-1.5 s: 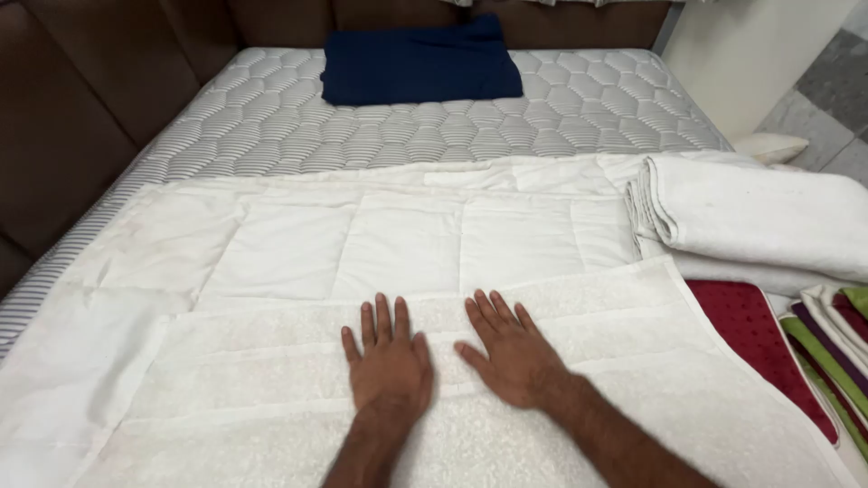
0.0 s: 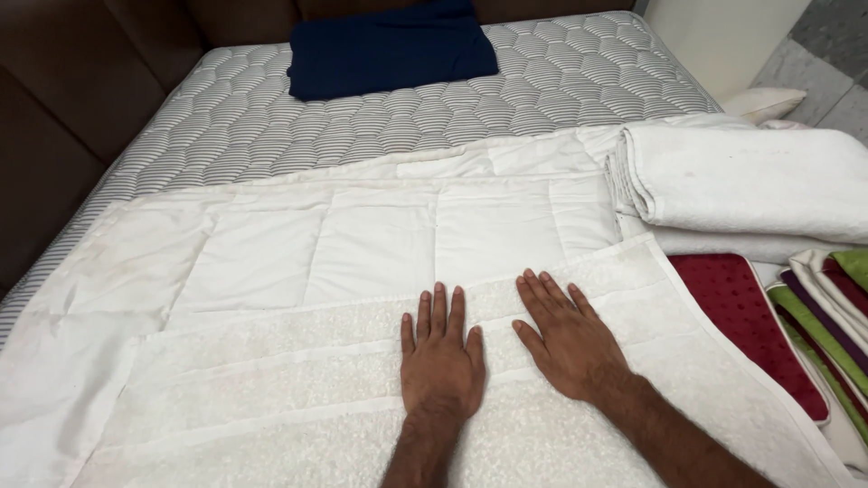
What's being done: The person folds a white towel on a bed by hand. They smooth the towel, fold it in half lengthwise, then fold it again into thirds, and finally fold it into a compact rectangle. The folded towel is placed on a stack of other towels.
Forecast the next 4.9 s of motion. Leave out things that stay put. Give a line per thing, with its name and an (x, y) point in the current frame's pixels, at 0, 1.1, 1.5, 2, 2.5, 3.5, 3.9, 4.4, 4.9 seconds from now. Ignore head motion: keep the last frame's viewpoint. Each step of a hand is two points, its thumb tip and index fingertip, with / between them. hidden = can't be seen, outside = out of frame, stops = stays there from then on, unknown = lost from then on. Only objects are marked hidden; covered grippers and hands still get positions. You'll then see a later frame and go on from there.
white terry towel: (468, 420) (468, 420) (468, 420) (468, 420) (468, 420) (468, 420) (387, 389) (384, 332) (380, 268)
left hand: (479, 329)/(455, 290) (541, 308)/(513, 270) (566, 318)/(545, 276) (491, 322)/(472, 281) (520, 315)/(501, 274) (168, 349)/(158, 313) (117, 358)/(107, 351) unknown
right hand: (516, 326)/(523, 282) (577, 310)/(587, 262) (593, 309)/(614, 261) (595, 302)/(630, 255) (616, 306)/(634, 259) (651, 286)/(611, 242) (677, 295)/(668, 288) unknown

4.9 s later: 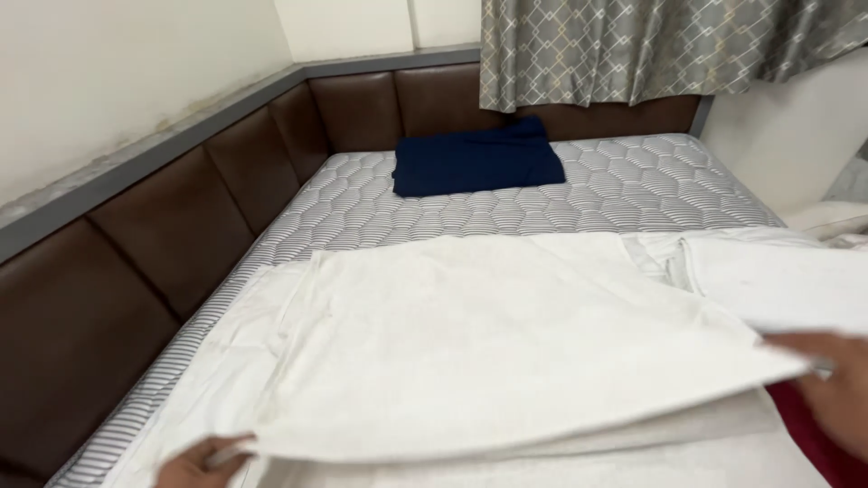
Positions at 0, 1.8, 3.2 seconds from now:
white terry towel: (488, 339) (492, 418) (485, 422)
right hand: (786, 365)/(767, 339) outside outside

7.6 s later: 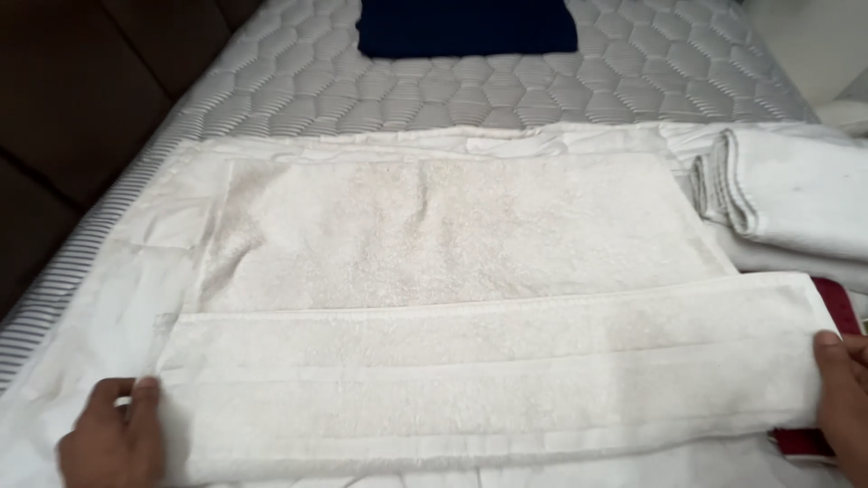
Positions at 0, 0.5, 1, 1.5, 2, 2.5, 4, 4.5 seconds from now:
white terry towel: (475, 305) (480, 325) (474, 352) (485, 357) (472, 348) stops
left hand: (155, 383)/(138, 395) (98, 371)/(81, 379) (141, 418)/(124, 434) (127, 402)/(117, 405) (247, 390)/(219, 346) (249, 399)/(208, 356) (261, 384)/(223, 342) (246, 389)/(196, 357)
right hand: (821, 337)/(825, 345) outside (776, 364)/(794, 389) (797, 340)/(808, 355) (708, 369)/(739, 320) (721, 365)/(770, 323) (680, 383)/(719, 333) (709, 372)/(760, 331)

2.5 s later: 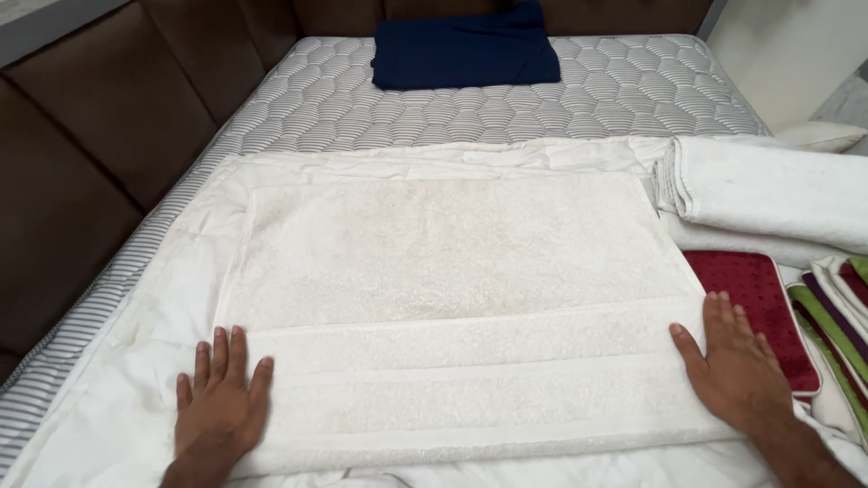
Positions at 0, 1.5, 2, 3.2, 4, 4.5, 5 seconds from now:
left hand: (272, 362)/(238, 327) (281, 351)/(250, 317) (269, 356)/(228, 329) (338, 363)/(304, 324) (400, 389)/(376, 337) (450, 388)/(426, 333) (481, 395)/(458, 339)
right hand: (673, 329)/(714, 294) (638, 345)/(671, 303) (663, 335)/(706, 301) (611, 353)/(637, 300) (570, 384)/(588, 324) (546, 383)/(559, 321) (526, 391)/(538, 331)

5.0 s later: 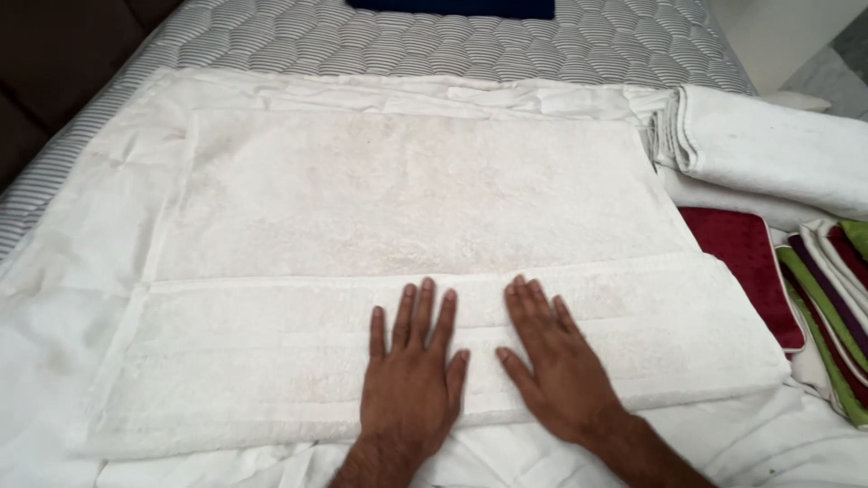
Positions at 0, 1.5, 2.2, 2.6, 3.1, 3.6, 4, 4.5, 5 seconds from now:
left hand: (460, 352)/(438, 294) (452, 346)/(431, 295) (446, 339)/(431, 282) (429, 331)/(408, 282) (388, 317)/(357, 275) (362, 297)/(356, 281) (355, 300)/(349, 284) (425, 318)/(397, 271) (370, 307)/(348, 257)
right hand: (505, 348)/(521, 288) (462, 351)/(470, 298) (463, 342)/(469, 289) (465, 337)/(483, 278) (535, 328)/(543, 273) (563, 278)/(558, 268) (560, 284)/(567, 281) (560, 320)/(580, 270) (592, 309)/(608, 262)

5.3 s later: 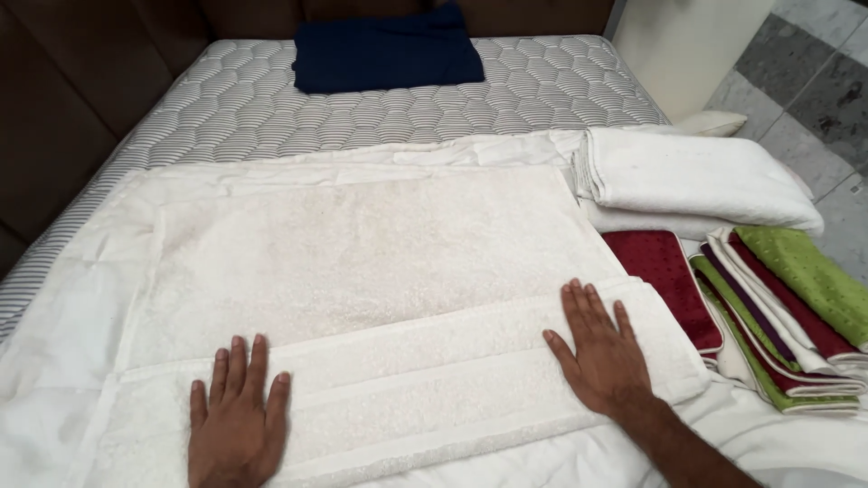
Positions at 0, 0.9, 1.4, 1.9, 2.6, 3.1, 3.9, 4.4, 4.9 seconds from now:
white terry towel: (387, 312) (387, 312) (387, 312) (387, 312) (387, 312) (378, 308) (390, 344) (374, 346) (379, 344)
left hand: (286, 376)/(256, 337) (199, 408)/(163, 369) (174, 414)/(126, 391) (179, 405)/(128, 381) outside/(137, 419) outside/(77, 436) outside unknown
right hand: (547, 336)/(566, 288) (568, 317)/(592, 277) (585, 325)/(603, 286) (598, 317)/(618, 276) (675, 392)/(606, 334) (662, 364)/(608, 314) (722, 351)/(706, 339) (675, 356)/(681, 346) (657, 333)/(673, 335)

